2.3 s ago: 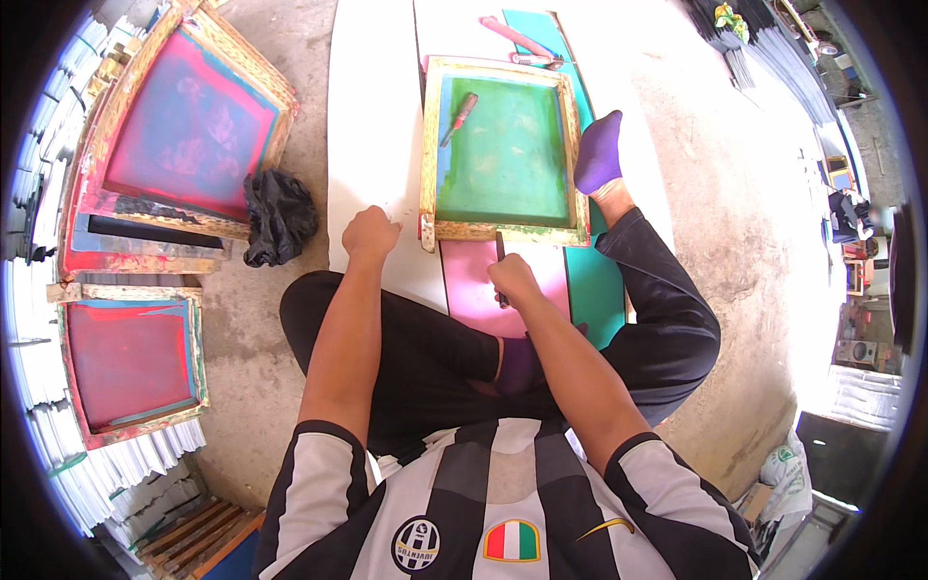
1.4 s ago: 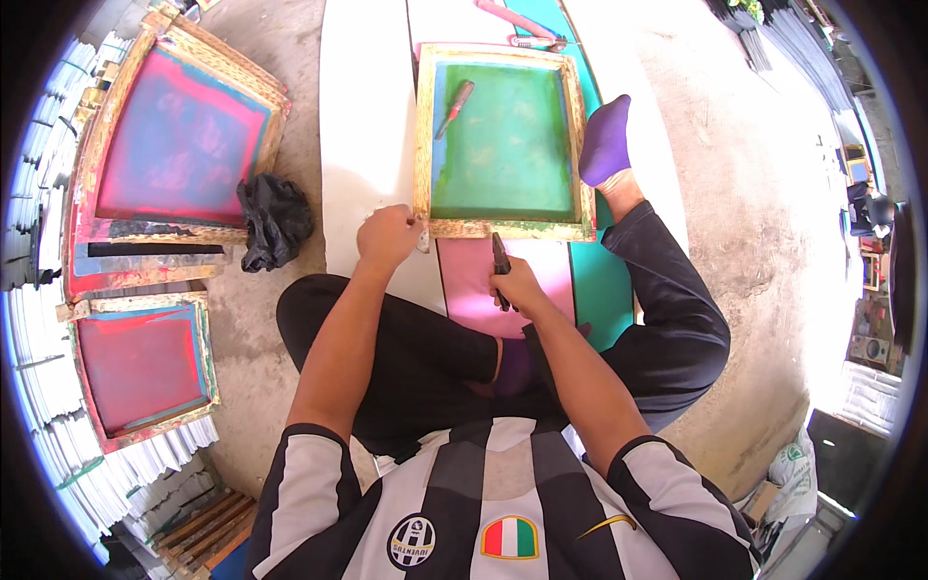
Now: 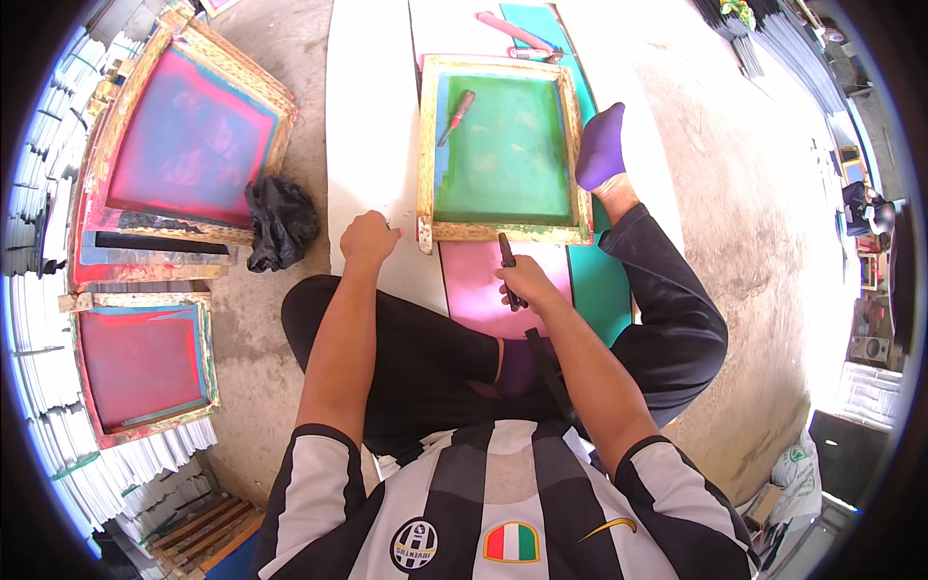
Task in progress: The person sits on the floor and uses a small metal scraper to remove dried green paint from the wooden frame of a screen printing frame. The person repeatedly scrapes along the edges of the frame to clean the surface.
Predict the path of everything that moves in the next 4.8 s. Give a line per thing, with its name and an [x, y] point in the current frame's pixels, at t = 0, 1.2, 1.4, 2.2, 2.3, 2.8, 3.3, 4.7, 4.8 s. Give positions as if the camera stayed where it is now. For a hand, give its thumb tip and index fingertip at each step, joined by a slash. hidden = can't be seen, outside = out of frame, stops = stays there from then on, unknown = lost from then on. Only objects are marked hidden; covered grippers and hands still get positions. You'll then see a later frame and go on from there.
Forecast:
dark metal pliers: [509, 268] [515, 265] [513, 265] [497, 269] [488, 270] [474, 265] [507, 266] stops
left hand: [401, 233]/[380, 234] [416, 222]/[401, 232] [416, 222]/[399, 233] [449, 238]/[448, 229] [457, 245]/[458, 236] [391, 231]/[380, 228] [408, 224]/[392, 231] [428, 220]/[410, 231] [427, 220]/[409, 230]
right hand: [496, 272]/[501, 276] [516, 274]/[515, 273] [513, 274]/[512, 270] [493, 282]/[494, 277] [484, 281]/[486, 277] [464, 274]/[465, 268] [495, 269]/[498, 274] stops

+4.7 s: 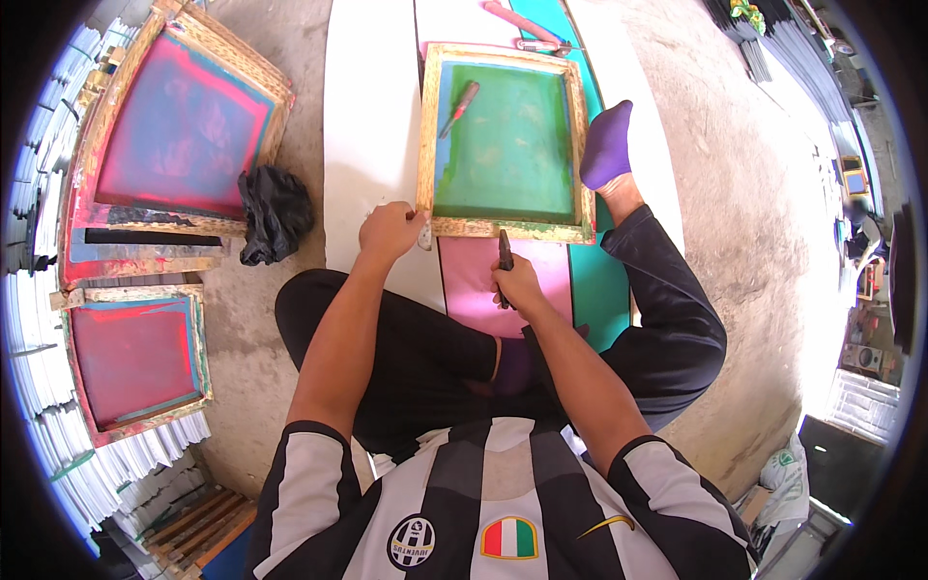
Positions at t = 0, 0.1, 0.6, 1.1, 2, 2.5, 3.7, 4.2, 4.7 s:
dark metal pliers: [505, 265] [507, 265] [409, 249] [407, 249] [510, 261] [529, 254] [520, 253] [502, 262] [470, 265]
left hand: [426, 213]/[408, 223] [426, 214]/[406, 223] [390, 200]/[399, 217] [387, 207]/[389, 214] [403, 207]/[391, 213] [411, 208]/[398, 213] [419, 208]/[403, 213] [428, 218]/[424, 213] [443, 239]/[444, 237]
right hand: [495, 272]/[495, 271] [498, 272]/[497, 271] [395, 254]/[398, 255] [392, 249]/[392, 255] [498, 270]/[508, 273] [520, 258]/[530, 263] [519, 263]/[519, 264] [495, 271]/[498, 269] [465, 279]/[468, 274]

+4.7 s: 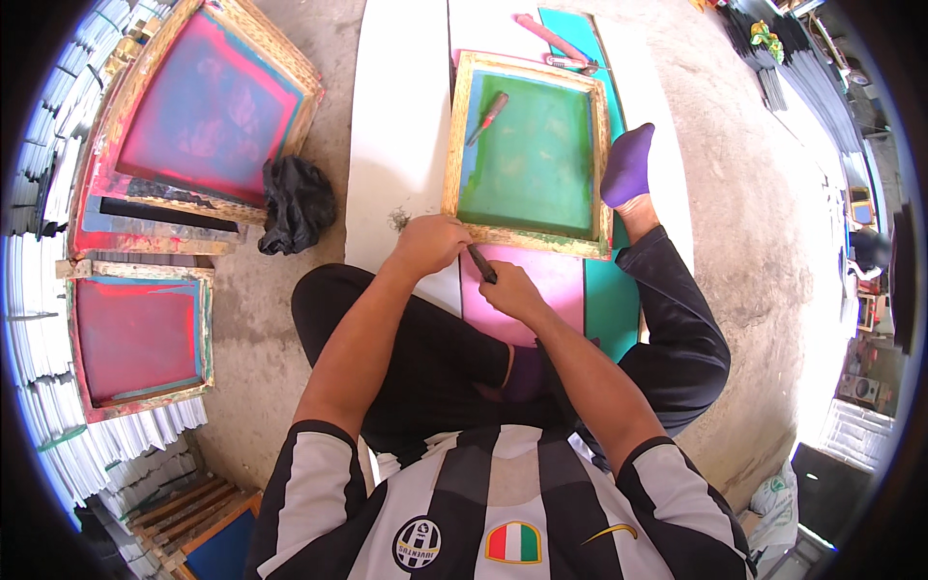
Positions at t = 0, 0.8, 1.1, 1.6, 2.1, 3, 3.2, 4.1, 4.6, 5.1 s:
dark metal pliers: [487, 273] [536, 268] [534, 267] [530, 262] [526, 265] [486, 275] [495, 278] [540, 267] [533, 266] [522, 267]
left hand: [464, 245]/[465, 243] [406, 225]/[390, 221] [413, 222]/[394, 221] [425, 215]/[409, 221] [425, 214]/[409, 222] [468, 245]/[464, 241] [455, 234]/[449, 231] [414, 224]/[401, 219] [413, 222]/[399, 219] [403, 226]/[388, 222]
right hand: [482, 285]/[484, 281] [524, 270]/[531, 276] [524, 269]/[528, 275] [526, 273]/[528, 270] [522, 275]/[523, 273] [479, 287]/[476, 282] [484, 285]/[482, 280] [527, 266]/[535, 269] [527, 272]/[528, 276] [519, 273]/[517, 276]

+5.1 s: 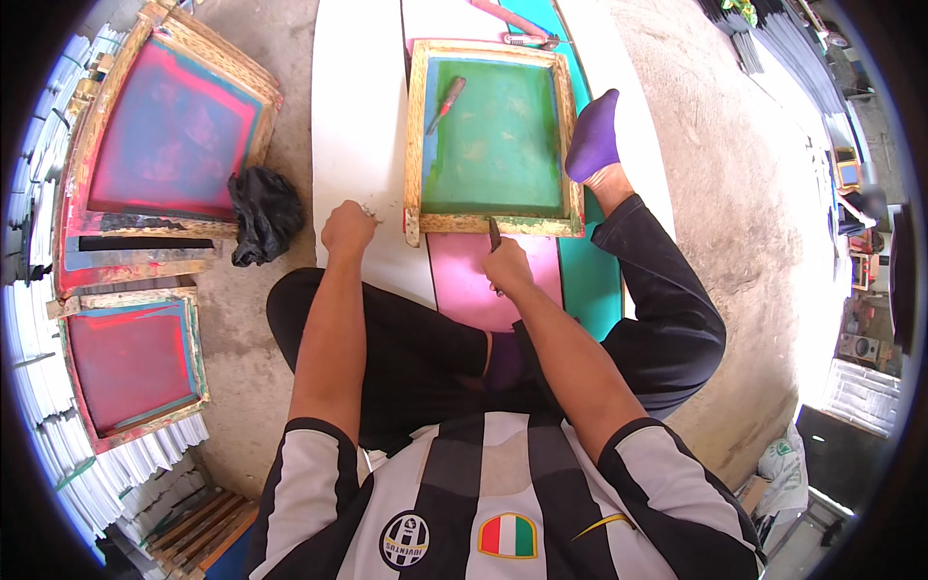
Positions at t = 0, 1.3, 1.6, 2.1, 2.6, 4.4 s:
dark metal pliers: [496, 251] [433, 255] [478, 262] [488, 259] [488, 256] [475, 262]
left hand: [373, 222]/[358, 219] [408, 208]/[409, 218] [375, 207]/[364, 213] [412, 209]/[398, 215] [413, 207]/[399, 215] [389, 215]/[383, 214]
right hand: [493, 258]/[492, 261] [422, 264]/[424, 261] [466, 264]/[471, 267] [483, 265]/[484, 271] [484, 260]/[489, 262] [461, 266]/[464, 266]

